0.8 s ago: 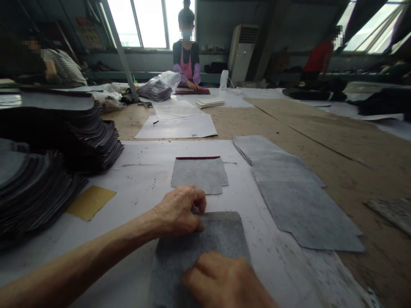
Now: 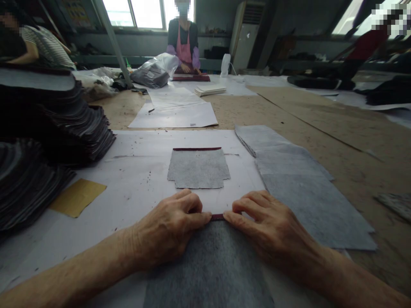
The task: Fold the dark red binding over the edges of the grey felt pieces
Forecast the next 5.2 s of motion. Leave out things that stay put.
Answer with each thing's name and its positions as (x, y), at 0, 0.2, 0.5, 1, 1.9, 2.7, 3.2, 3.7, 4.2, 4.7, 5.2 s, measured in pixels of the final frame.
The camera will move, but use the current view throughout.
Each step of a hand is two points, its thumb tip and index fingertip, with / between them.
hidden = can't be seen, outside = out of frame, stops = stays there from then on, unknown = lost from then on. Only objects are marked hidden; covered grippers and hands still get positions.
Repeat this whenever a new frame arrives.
grey felt piece with dark red edge: (209, 265) (208, 263) (208, 262) (209, 261) (194, 261) (183, 256) (179, 251) (182, 248) (177, 251) (174, 230) (197, 214)
left hand: (197, 217)/(212, 223) (197, 221)/(210, 225) (194, 222)/(207, 228) (193, 222)/(209, 227) (165, 219)/(186, 222) (148, 219)/(168, 222) (152, 225)/(171, 222) (138, 254)/(159, 244) (137, 256)/(158, 244) (157, 232)/(169, 212) (163, 191)/(166, 195)
right hand: (237, 217)/(226, 218) (236, 225)/(225, 220) (240, 227)/(226, 220) (249, 226)/(235, 226) (222, 225)/(204, 214) (197, 229)/(183, 217) (185, 228)/(175, 224) (181, 227)/(162, 216) (185, 217)/(161, 213) (199, 214)/(194, 221) (236, 194)/(238, 205)

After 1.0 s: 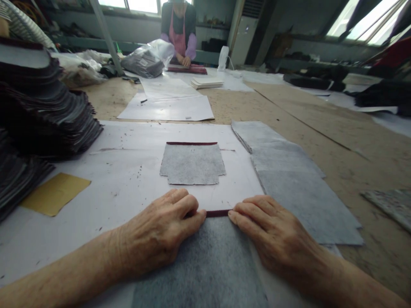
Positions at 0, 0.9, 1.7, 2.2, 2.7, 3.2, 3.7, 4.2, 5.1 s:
grey felt piece with dark red edge: (202, 261) (188, 262) (177, 256) (174, 251) (178, 248) (171, 252) (167, 229) (191, 212) (196, 166)
left hand: (187, 220)/(204, 225) (157, 217)/(179, 220) (137, 217)/(160, 220) (141, 224)/(162, 220) (125, 256)/(149, 244) (124, 257)/(148, 243) (147, 232)/(161, 210) (154, 188)/(157, 191) (175, 141)/(178, 144)
right hand: (245, 224)/(230, 223) (217, 223)/(199, 212) (191, 228)/(176, 215) (178, 227)/(168, 222) (174, 225)/(153, 214) (178, 215)/(152, 211) (193, 211)/(188, 218) (233, 190)/(235, 202) (213, 139)/(216, 143)

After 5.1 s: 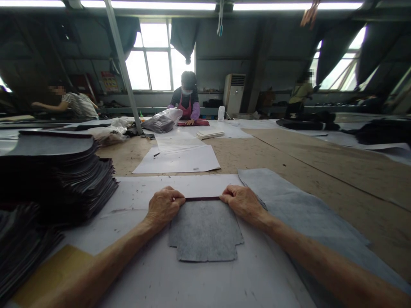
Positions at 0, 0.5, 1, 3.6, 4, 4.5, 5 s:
grey felt piece with dark red edge: (205, 229) (205, 229) (200, 227) (195, 223) stops
grey felt piece with dark red edge: (334, 257) (334, 257) (334, 257) outside outside outside outside
left hand: (182, 198)/(185, 200) (183, 198)/(182, 199) (178, 190)/(180, 190) outside/(218, 298) (211, 302)/outside outside outside
right hand: (221, 195)/(225, 198) (221, 194)/(224, 194) (225, 191)/(227, 191) outside (249, 298)/(238, 294) outside/(239, 307) outside/(252, 307)

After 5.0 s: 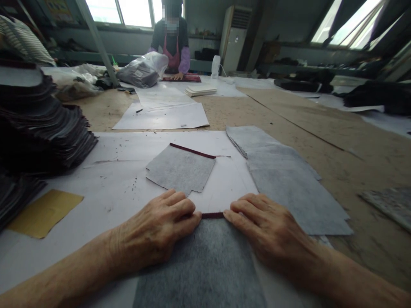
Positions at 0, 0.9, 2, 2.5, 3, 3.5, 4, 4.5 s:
grey felt piece with dark red edge: (202, 264) (199, 268) (176, 262) (170, 258) (173, 255) (162, 250) (162, 246) (166, 243)
left hand: (186, 222)/(201, 224) (188, 223)/(202, 223) (157, 224)/(168, 230) (143, 221)/(160, 223) (134, 261)/(155, 245) (137, 243)/(155, 227) (137, 245)/(155, 228) (140, 247)/(154, 229)
right hand: (238, 220)/(225, 217) (229, 216)/(212, 215) (183, 229)/(176, 231) (189, 229)/(166, 221) (189, 229)/(156, 218) (191, 222)/(163, 206) (191, 219)/(160, 206) (194, 218)/(162, 205)

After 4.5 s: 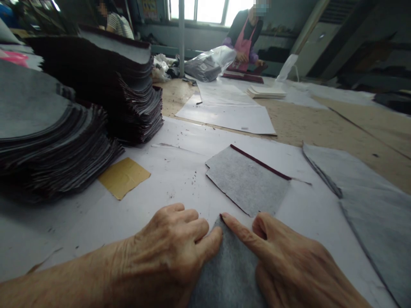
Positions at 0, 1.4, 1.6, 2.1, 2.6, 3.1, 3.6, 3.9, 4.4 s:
grey felt piece with dark red edge: (238, 275) (246, 271) (263, 276) (245, 202) (241, 185) (245, 188) (249, 188) (252, 188) (252, 188)
grey felt piece with dark red edge: (384, 255) (384, 255) (384, 255) (384, 255) (384, 255) (384, 255) (384, 255) (384, 255) (393, 280)
left hand: (200, 259)/(217, 244) (207, 223)/(209, 234) (217, 229)/(202, 235) (242, 147)/(235, 151) (240, 148)/(238, 146) (226, 149)/(221, 150) (227, 184)/(235, 166) (234, 174)/(244, 152) (397, 307)/(409, 295)
right hand: (270, 256)/(228, 219) (280, 256)/(276, 271) (304, 274)/(316, 300) (290, 183)/(287, 193) (278, 171)/(278, 170) (271, 160)/(272, 157) (260, 215)/(257, 183) (410, 282)/(380, 261) outside

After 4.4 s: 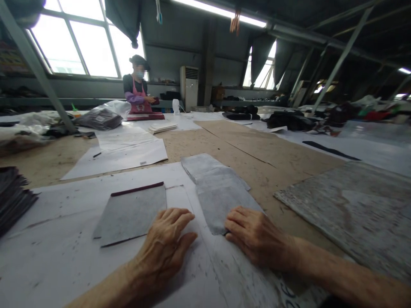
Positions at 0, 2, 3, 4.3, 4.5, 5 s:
grey felt piece with dark red edge: (228, 211) outside outside outside outside outside
left hand: (193, 231)/(198, 221) (128, 275)/(140, 262) (120, 273)/(143, 266) stops
right hand: (230, 234)/(227, 236) outside (166, 261)/(158, 258) (162, 248)/(151, 253) (158, 258)/(152, 255) (197, 239)/(187, 230)

